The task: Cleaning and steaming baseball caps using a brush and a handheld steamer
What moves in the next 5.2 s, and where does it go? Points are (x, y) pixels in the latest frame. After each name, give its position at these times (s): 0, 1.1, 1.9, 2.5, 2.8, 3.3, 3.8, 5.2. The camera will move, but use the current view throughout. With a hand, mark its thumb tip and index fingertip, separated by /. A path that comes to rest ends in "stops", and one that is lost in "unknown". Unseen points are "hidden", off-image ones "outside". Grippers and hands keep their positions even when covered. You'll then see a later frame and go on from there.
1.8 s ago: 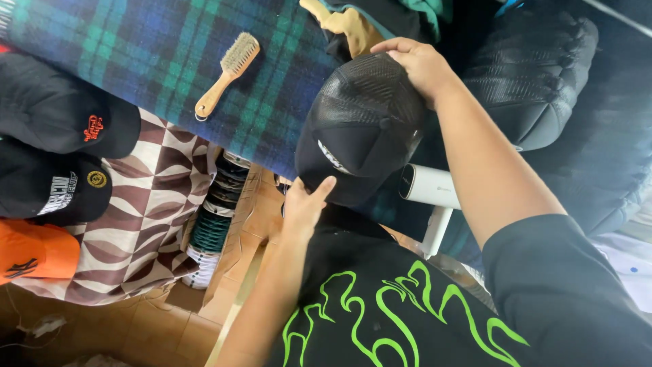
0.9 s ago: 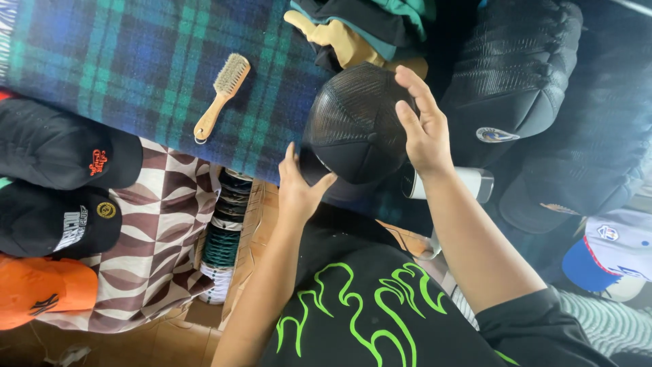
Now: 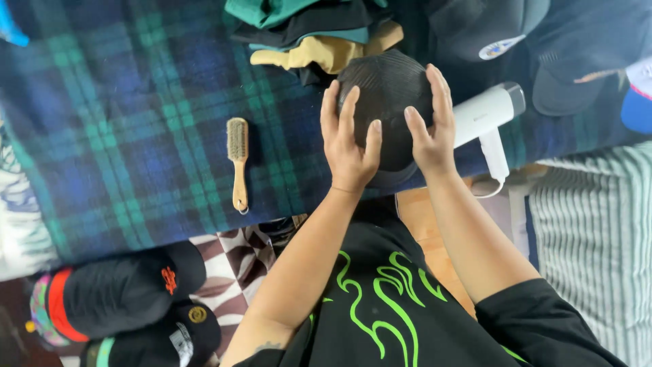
black mesh trucker cap with NMR-XIII print: (385, 114) (383, 122) (383, 114) (375, 133) (375, 126) (386, 99) (375, 127) (407, 126)
wooden-handled brush: (238, 163) (243, 160) (382, 147) (388, 80) (382, 44) (317, 128) (375, 45) (480, 143)
left hand: (375, 121)/(355, 90) (255, 169)/(242, 163) (380, 152)/(333, 93) (358, 175)/(325, 141) (354, 175)/(323, 143) (359, 174)/(342, 180) (353, 178)/(329, 154) (374, 108)/(362, 73)
right hand: (410, 107)/(429, 72) (427, 166)/(454, 141) (393, 165)/(386, 147) (412, 101)/(422, 100) (402, 45)/(377, 45) (311, 155)/(318, 149) (401, 46)/(365, 40) (481, 170)/(480, 146)

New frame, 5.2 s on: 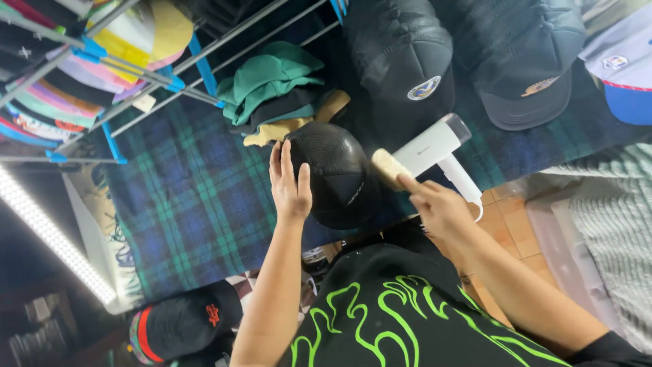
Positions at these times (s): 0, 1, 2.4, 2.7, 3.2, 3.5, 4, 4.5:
black mesh trucker cap with NMR-XIII print: (332, 173) (322, 178) (327, 174) (328, 171) (329, 166) (330, 170) (323, 173) (322, 186)
wooden-handled brush: (399, 175) (373, 117) (377, 149) (397, 197) (347, 115) (395, 234) (329, 196) (309, 221)
left hand: (303, 165)/(287, 143) (326, 187)/(279, 184) (328, 187)/(281, 183) (329, 184)/(282, 182) (329, 183)/(265, 173) (333, 185)/(290, 147) (300, 175)/(294, 148) (297, 157)/(293, 139)
right hand: (410, 198)/(400, 178) (398, 118)/(396, 127) (386, 172)/(382, 145) (405, 217)/(405, 196) (361, 134)/(355, 116) (402, 254)/(399, 238) (345, 220)/(335, 202) (329, 243)/(309, 228)

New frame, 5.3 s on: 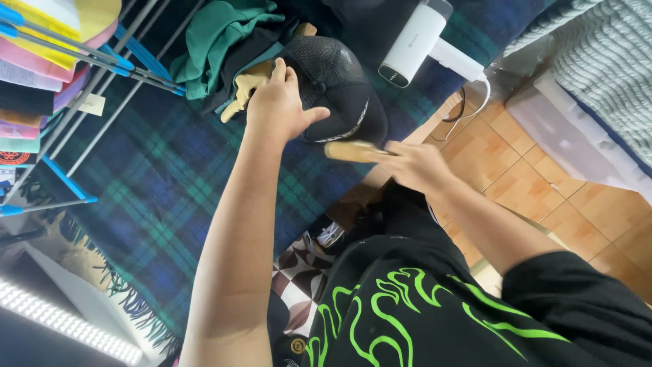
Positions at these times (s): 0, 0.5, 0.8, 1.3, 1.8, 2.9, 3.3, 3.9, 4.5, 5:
wooden-handled brush: (365, 153) (382, 93) (363, 111) (354, 91) (374, 192) (376, 188) (345, 157) (420, 147) (425, 169) (450, 169)
left hand: (327, 110)/(287, 69) (328, 110)/(286, 67) (327, 113)/(286, 69) (318, 138)/(288, 66) (322, 142)/(288, 69) (352, 139)/(299, 69) (352, 137)/(296, 68) (354, 130)/(293, 69) (350, 137)/(294, 65) (347, 172)/(316, 159)
right hand: (401, 161)/(371, 157) (381, 115)/(392, 92) (366, 147)/(371, 120) (371, 121)/(367, 96) (379, 216)/(377, 194) (388, 203)/(398, 210) (373, 161)/(342, 160) (425, 173)/(427, 150) (431, 191)/(430, 166) (458, 188)/(459, 163)

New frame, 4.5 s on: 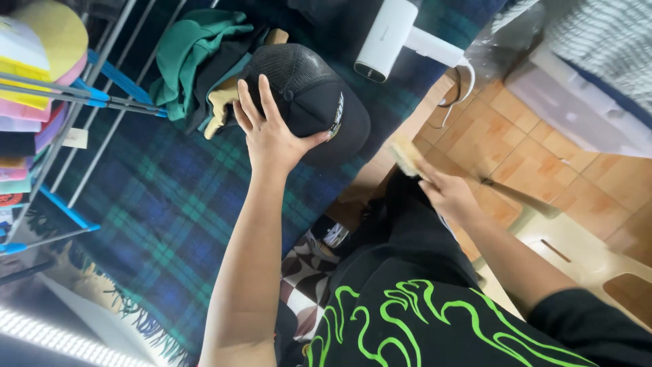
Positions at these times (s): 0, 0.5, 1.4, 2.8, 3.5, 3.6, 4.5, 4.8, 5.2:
black mesh trucker cap with NMR-XIII print: (308, 102) (300, 106) (300, 106) (303, 101) (306, 105) (306, 103) (323, 101) (340, 99) (308, 95)
wooden-handled brush: (414, 163) (438, 161) (271, 191) (278, 194) stops
white handheld steamer: (395, 39) (395, 39) (394, 34) outside (273, 1) (253, 11) (227, 175) (271, 202) (207, 129)
left hand: (328, 141)/(259, 75) (334, 174)/(303, 164) (288, 192)/(286, 194) (338, 132)/(287, 157) (338, 140)/(288, 155) (338, 140)/(289, 155) (338, 146)/(306, 158) (342, 143)/(313, 157) (342, 143)/(312, 159)
right hand: (423, 185)/(418, 159) (449, 180)/(447, 153) (434, 49)/(427, 26) (379, 28)/(369, 3) (333, 14)/outside (308, 23)/outside (237, 143)/(219, 145) (262, 176)/(262, 172) (198, 114)/(192, 107)

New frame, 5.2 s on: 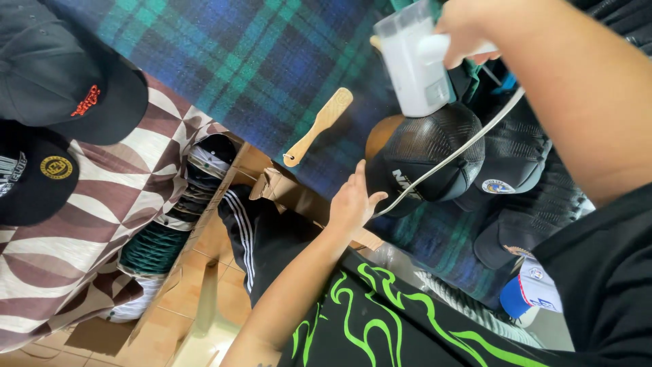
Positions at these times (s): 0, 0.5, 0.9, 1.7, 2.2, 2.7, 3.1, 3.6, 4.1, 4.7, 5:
black mesh trucker cap with NMR-XIII print: (424, 158) (419, 158) (409, 157) (400, 147) (402, 141) (392, 136) (405, 144) (411, 147) (393, 133) (387, 146) (404, 154)
white handheld steamer: (418, 59) (503, 78) (509, 161) (453, 230) (439, 233) (425, 240) (359, 208) (356, 171) (387, 235) (449, 239) (459, 214)
left hand: (386, 195)/(362, 162) (386, 192)/(360, 161) (379, 193)/(357, 164) (389, 185)/(368, 167) (386, 183)/(373, 159) (354, 168)/(356, 150) (365, 172)/(360, 170) (359, 148)/(356, 173) (353, 149)/(350, 156) (357, 162)/(350, 163) (382, 170)/(382, 164)
right hand: (454, 65)/(457, 56) (533, 102)/(532, 101) (486, 196)/(494, 185) (430, 253)/(439, 246) (409, 252)/(428, 254) (389, 247)/(415, 257) (340, 235)/(365, 233) (347, 215)/(368, 197) (352, 240)/(360, 245) (422, 252)/(421, 251) (440, 238)/(440, 229)

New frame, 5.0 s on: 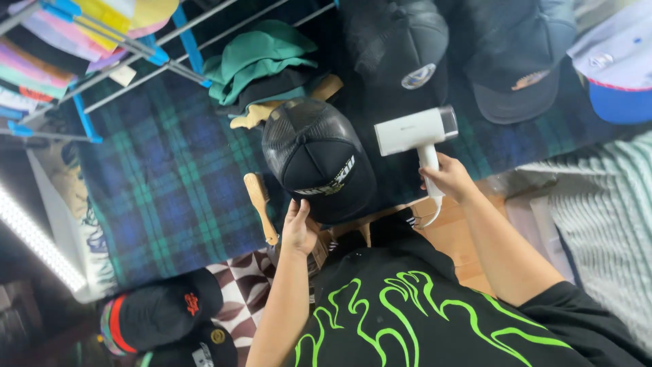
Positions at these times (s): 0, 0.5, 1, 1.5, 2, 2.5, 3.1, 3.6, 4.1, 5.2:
black mesh trucker cap with NMR-XIII print: (318, 160) (299, 148) (307, 144) (255, 182) (215, 224) (233, 225) (280, 222) (347, 205) (356, 219) (428, 196)
left hand: (305, 198)/(304, 192) (286, 190)/(286, 186) (279, 178)/(285, 176) (232, 219)/(236, 220) (191, 251)/(199, 243) (193, 254)/(201, 231) (236, 227)/(243, 199) (290, 226)/(285, 184) (265, 256)/(234, 181) (302, 254)/(297, 184)
right hand: (419, 173)/(424, 158) (434, 161)/(442, 151) (417, 186)/(415, 179) (328, 199)/(326, 146) (276, 243)/(262, 235) (304, 236)/(282, 252) (349, 237)/(318, 236) (418, 194)/(379, 180) (387, 198)/(357, 180) (419, 172)/(406, 154)

